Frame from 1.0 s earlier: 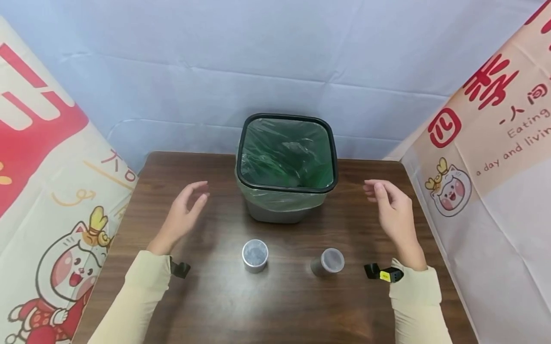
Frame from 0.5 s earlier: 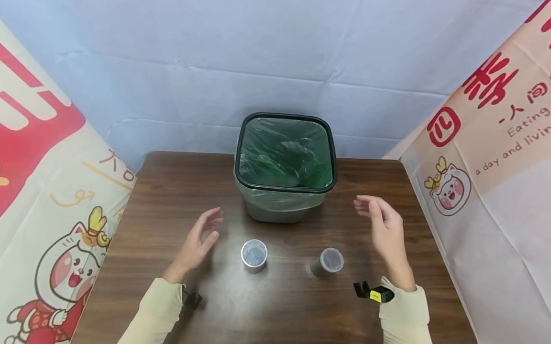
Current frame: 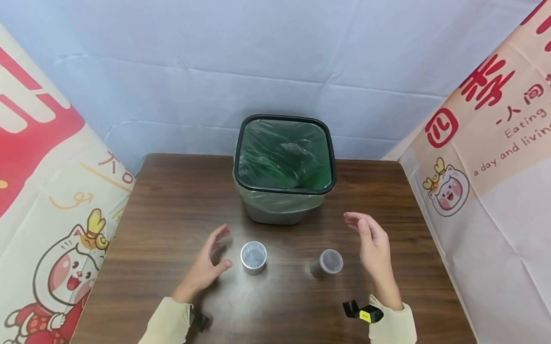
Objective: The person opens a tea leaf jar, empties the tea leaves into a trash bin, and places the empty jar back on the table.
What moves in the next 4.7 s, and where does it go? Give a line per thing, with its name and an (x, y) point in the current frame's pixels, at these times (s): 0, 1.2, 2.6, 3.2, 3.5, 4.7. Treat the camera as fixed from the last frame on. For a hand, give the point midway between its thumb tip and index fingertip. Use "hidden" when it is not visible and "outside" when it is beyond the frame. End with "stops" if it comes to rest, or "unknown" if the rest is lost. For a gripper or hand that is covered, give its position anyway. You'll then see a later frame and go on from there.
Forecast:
clear lidded jar of tea leaves: (253, 258) (256, 258) (263, 252) (265, 251) (265, 249) (272, 246)
left hand: (235, 242) (268, 255) (274, 253) (275, 253) (275, 252) (279, 249)
right hand: (360, 217) (339, 224) (317, 225) (304, 228) (300, 229) (283, 241)

